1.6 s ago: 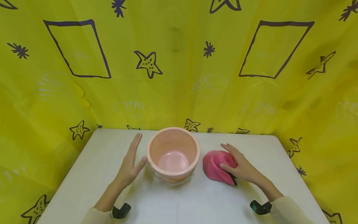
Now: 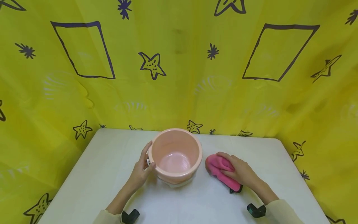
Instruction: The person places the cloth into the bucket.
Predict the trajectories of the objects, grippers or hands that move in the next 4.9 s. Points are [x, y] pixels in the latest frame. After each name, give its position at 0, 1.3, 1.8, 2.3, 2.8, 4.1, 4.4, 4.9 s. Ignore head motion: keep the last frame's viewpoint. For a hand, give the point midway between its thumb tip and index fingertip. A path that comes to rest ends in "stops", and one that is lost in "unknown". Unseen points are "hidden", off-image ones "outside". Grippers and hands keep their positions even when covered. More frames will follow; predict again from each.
pink cloth with black trim: [223, 171] [227, 153] [228, 145] [216, 134] [190, 137] [179, 153] [179, 153] [180, 160]
left hand: [156, 153] [157, 153] [161, 152] stops
right hand: [222, 164] [228, 148] [228, 139] [213, 130] [187, 134] [172, 150] stops

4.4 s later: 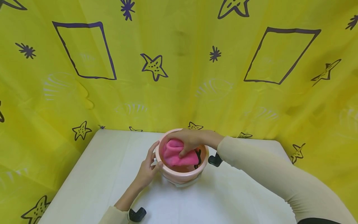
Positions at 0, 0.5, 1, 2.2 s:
pink cloth with black trim: [180, 154] [181, 162] stops
right hand: [174, 152] [175, 152] [178, 149] [211, 137]

